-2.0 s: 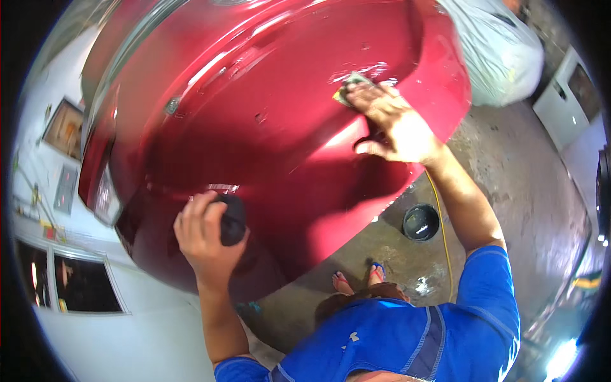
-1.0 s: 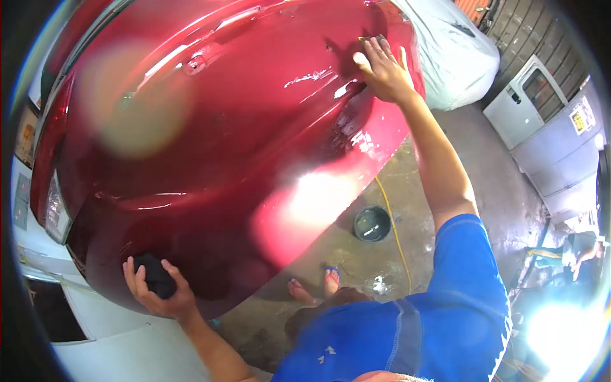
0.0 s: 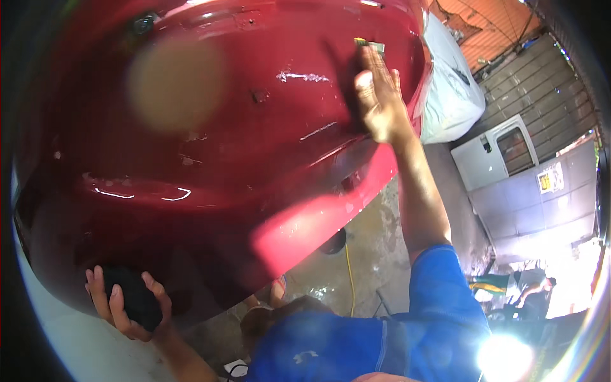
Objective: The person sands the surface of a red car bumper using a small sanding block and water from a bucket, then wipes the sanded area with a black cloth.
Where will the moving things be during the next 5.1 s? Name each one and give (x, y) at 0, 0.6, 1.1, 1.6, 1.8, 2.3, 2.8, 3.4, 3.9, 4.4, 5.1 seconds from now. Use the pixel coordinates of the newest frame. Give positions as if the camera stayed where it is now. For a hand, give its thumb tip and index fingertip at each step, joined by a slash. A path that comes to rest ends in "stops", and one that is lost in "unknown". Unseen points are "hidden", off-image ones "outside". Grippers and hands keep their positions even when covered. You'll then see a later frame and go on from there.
small yellow-green sanding block: (369, 52) (325, 99) (156, 117) (169, 138) (203, 76) (312, 53) (300, 151) (404, 123) (380, 130) (254, 240) (273, 239)
black cloth: (134, 297) (145, 291) (142, 283) (134, 294) (144, 282) (243, 171) (151, 282) (314, 157) (53, 175) (89, 206) (158, 204)
left hand: (133, 278)/(111, 291) (149, 270)/(126, 282) (152, 283)/(147, 277) (158, 294)/(146, 281) (162, 285)/(155, 271) (251, 190)/(256, 131) (165, 259)/(126, 265) (311, 158)/(334, 153) (68, 167)/(54, 139) (117, 201)/(94, 165) (176, 199)/(176, 170)
right hand: (330, 104)/(344, 62) (319, 173)/(328, 103) (198, 250)/(162, 139) (196, 251)/(170, 148) (195, 177)/(202, 82) (304, 111)/(313, 58) (292, 228)/(290, 160) (371, 137)/(402, 119) (332, 136)/(365, 119) (217, 308)/(241, 244) (227, 292)/(270, 241)

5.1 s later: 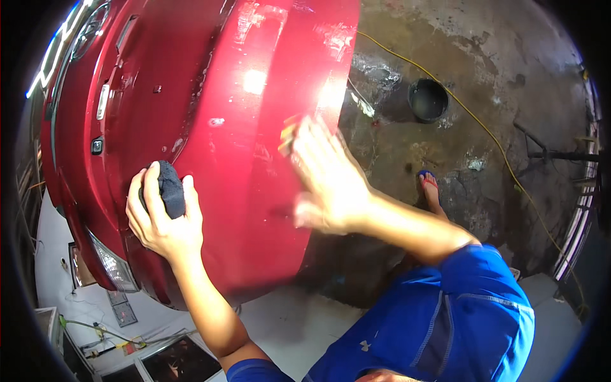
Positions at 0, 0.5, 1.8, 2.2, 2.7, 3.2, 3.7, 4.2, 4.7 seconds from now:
small yellow-green sanding block: (298, 136) (277, 190) outside outside outside outside outside outside outside
black cloth: (168, 190) (233, 234) hidden hidden (289, 253) (273, 271) (262, 92) outside (240, 69)
left hand: (184, 177)/(155, 164) (249, 222)/(230, 218) (328, 181)/(320, 146) (331, 157)/(306, 99) (297, 247)/(262, 236) (280, 258)/(255, 262) (265, 94)/(259, 74) outside (248, 72)/(227, 55)
right hand: (295, 216)/(300, 140) (278, 233)/(259, 165) (315, 47)/(310, 5) (319, 29)/outside (295, 48)/(295, 8) outside outside (348, 18)/outside outside

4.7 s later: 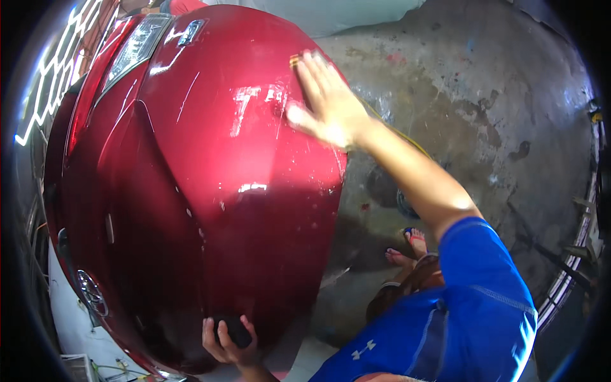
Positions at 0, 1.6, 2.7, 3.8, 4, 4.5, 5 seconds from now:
small yellow-green sanding block: (305, 64) (226, 73) (183, 168) (289, 116) (269, 99) (255, 225) (148, 120)
black cloth: (233, 331) (227, 279) (236, 323) (243, 250) (277, 266) (421, 297) (524, 200)
left hand: (237, 321)/(220, 323) (234, 261)/(215, 265) (238, 309)/(219, 315) (278, 238)/(225, 205) (317, 242)/(268, 215) (420, 287)/(412, 300) (521, 203)/(521, 203)
right hand: (287, 115)/(303, 61) (232, 107)/(234, 55) (209, 205)/(175, 143) (293, 163)/(282, 116) (291, 152)/(273, 101) (310, 232)/(255, 245) (207, 160)/(159, 147)

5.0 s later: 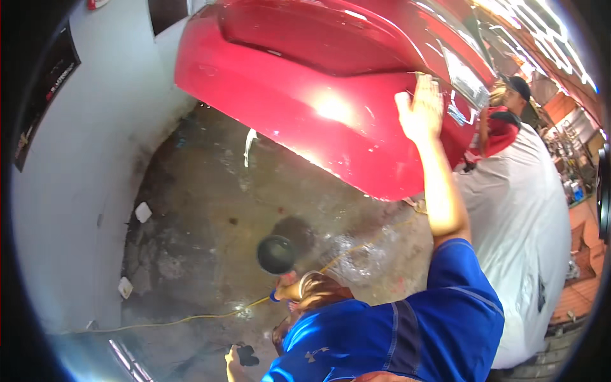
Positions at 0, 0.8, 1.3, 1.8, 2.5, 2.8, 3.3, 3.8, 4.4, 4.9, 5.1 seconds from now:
small yellow-green sanding block: (426, 82) (426, 81) (435, 98) (451, 112) (463, 118) (445, 151) (444, 147) (435, 156) (416, 121) (431, 136) (407, 126)
black cloth: (245, 355) (258, 262) (348, 128) (355, 140) (356, 139) (354, 140) (357, 140) (358, 142) (362, 151) (359, 157) (361, 156)
left hand: (245, 351)/(243, 352) (262, 266)/(247, 256) (353, 130)/(340, 118) (359, 139)/(352, 125) (359, 143)/(352, 128) (357, 140)/(351, 125) (360, 142)/(354, 128) (365, 142)/(354, 128) (365, 154)/(358, 137) (365, 161)/(359, 142) (366, 161)/(358, 142)
right hand: (384, 107)/(405, 81) (423, 113)/(417, 80) (440, 132)/(433, 99) (453, 150)/(443, 107) (450, 166)/(452, 128) (453, 180)/(448, 141) (447, 177)/(447, 135) (437, 193)/(434, 160) (425, 178)/(420, 129) (429, 182)/(428, 136) (394, 164)/(393, 120)

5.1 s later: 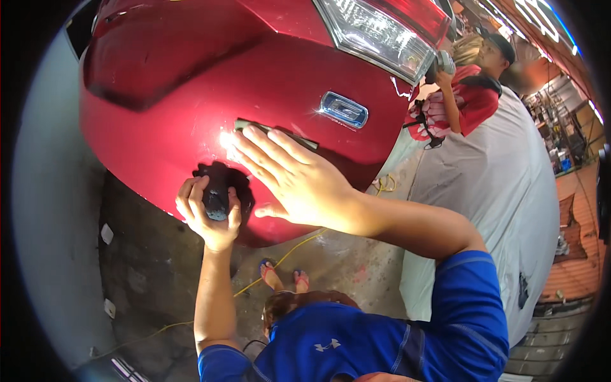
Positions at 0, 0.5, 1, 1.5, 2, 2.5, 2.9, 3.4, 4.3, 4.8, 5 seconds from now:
small yellow-green sanding block: (270, 139) (229, 109) (267, 58) (315, 76) (249, 155) (269, 177) (301, 192) (230, 106) (329, 173) (221, 197) (197, 196)
black cloth: (216, 194) (195, 194) (198, 198) (188, 204) (198, 205) (202, 119) (223, 70) (215, 329) (256, 322) (257, 330) (262, 334)
left hand: (230, 194)/(206, 179) (209, 190)/(183, 186) (210, 193)/(185, 192) (197, 196)/(174, 198) (227, 195)/(191, 188) (236, 113)/(200, 97) (241, 84)/(216, 78) (220, 323)/(212, 327) (257, 315)/(250, 322) (255, 321)/(255, 329) (261, 326)/(259, 335)
right hand: (254, 204)/(238, 140) (226, 178)/(225, 114) (273, 122)/(261, 58) (351, 156)/(330, 81) (266, 199)/(230, 140) (290, 218)/(272, 169) (305, 222)/(311, 173) (245, 189)/(231, 140) (327, 228)/(319, 183) (260, 237)/(225, 199) (237, 232)/(200, 198)

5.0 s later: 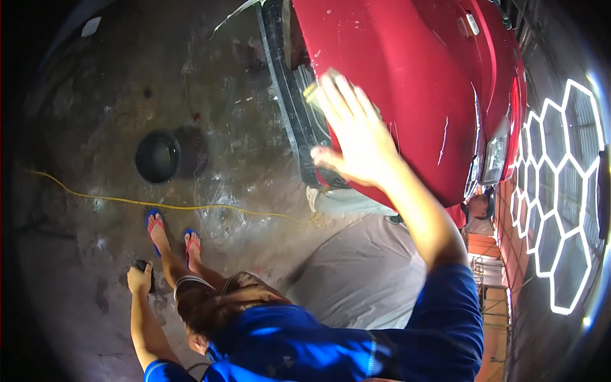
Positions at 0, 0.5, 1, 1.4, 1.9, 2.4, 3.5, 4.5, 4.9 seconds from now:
small yellow-green sanding block: (327, 92) (365, 54) (377, 108) (428, 94) (411, 184) (454, 157) (283, 51) hidden hidden
black cloth: (144, 272) (144, 261) (143, 270) (132, 257) (191, 78) (382, 119) (97, 117) (134, 120) (138, 107)
left hand: (149, 262)/(139, 271) (146, 254)/(137, 265) (145, 256)/(137, 269) (133, 240)/(124, 252) (206, 87)/(199, 70) (372, 140)/(404, 120) (97, 118)/(93, 116) (124, 122)/(125, 120) (122, 109)/(114, 112)
right hand: (315, 158)/(326, 96) (330, 114)/(353, 62) (349, 165)/(380, 116) (371, 126)/(402, 97) (362, 190)/(400, 178) (423, 153)/(454, 152) (274, 68)/(270, 50) (134, 106)/(143, 116) (136, 112)/(162, 96)

